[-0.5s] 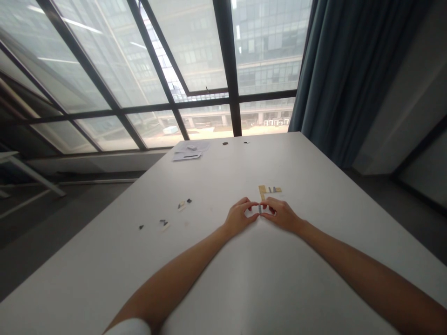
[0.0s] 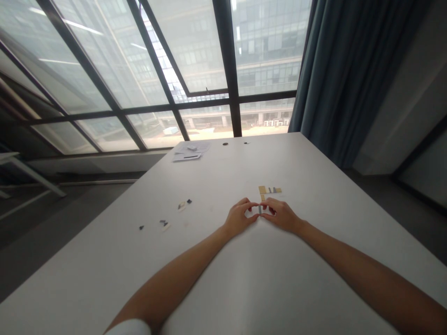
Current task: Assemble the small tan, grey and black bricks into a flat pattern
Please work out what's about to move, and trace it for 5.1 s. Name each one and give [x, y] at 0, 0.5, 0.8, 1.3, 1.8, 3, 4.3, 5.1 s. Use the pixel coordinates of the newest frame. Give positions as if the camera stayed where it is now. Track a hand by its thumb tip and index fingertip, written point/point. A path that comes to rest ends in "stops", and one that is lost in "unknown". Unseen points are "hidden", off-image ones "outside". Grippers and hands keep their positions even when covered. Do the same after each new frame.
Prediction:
thin grey brick: [260, 210] [260, 210] [260, 210] [260, 210] [260, 209] [261, 209] [269, 199] [267, 197]
right hand: [262, 214]/[260, 208] [262, 214]/[260, 207] [262, 214]/[260, 207] [262, 214]/[260, 208] [262, 214]/[260, 207] [262, 214]/[260, 207] [272, 201]/[271, 196] [269, 201]/[269, 201]

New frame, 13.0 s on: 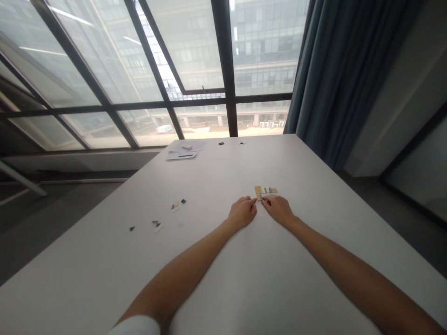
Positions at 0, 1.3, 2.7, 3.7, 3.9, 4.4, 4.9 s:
left hand: [255, 206]/[257, 204] [252, 205]/[256, 200] [251, 204]/[256, 200] [251, 205]/[254, 208] [251, 205]/[254, 208] [241, 192]/[245, 195] [187, 195]/[185, 195]
right hand: [263, 202]/[263, 202] [264, 199]/[262, 199] [266, 198]/[263, 200] [276, 193]/[272, 194] stops

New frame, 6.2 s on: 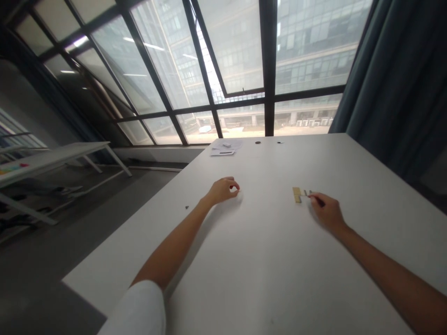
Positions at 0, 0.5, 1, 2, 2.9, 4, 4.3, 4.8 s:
small white brick: [239, 191] [292, 209] [295, 207] [300, 199] [300, 197] [302, 196] stops
left hand: [237, 191]/[238, 191] [287, 211]/[292, 213] [292, 208]/[295, 206] [297, 201]/[298, 200] [296, 201]/[301, 197] [297, 202]/[304, 197] [296, 200]/[301, 195] [283, 193]/[287, 194]
right hand: [313, 199]/[308, 198] [294, 214]/[290, 209] [295, 211]/[295, 208] [301, 202]/[298, 199] [303, 200]/[298, 196] [305, 198]/[300, 196] stops

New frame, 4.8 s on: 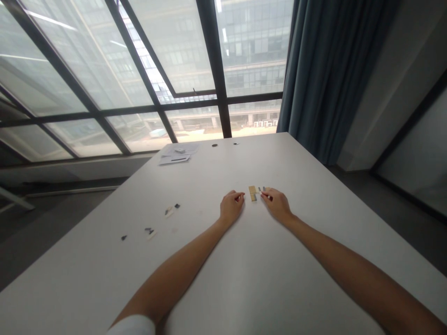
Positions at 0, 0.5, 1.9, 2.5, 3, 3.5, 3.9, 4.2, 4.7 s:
left hand: [242, 196]/[245, 195] [243, 197]/[247, 197] [244, 197]/[247, 197] [248, 201]/[249, 204] [249, 200]/[249, 205] [249, 201]/[249, 205] [249, 200]/[249, 205] [248, 201]/[249, 203] [240, 200]/[243, 196]
right hand: [262, 195]/[260, 196] [261, 198]/[261, 200] [262, 197]/[261, 200] [262, 197]/[261, 200] [261, 197]/[261, 200] [261, 197]/[260, 200] [261, 197]/[260, 200] [271, 188]/[268, 187] [290, 188]/[286, 182]

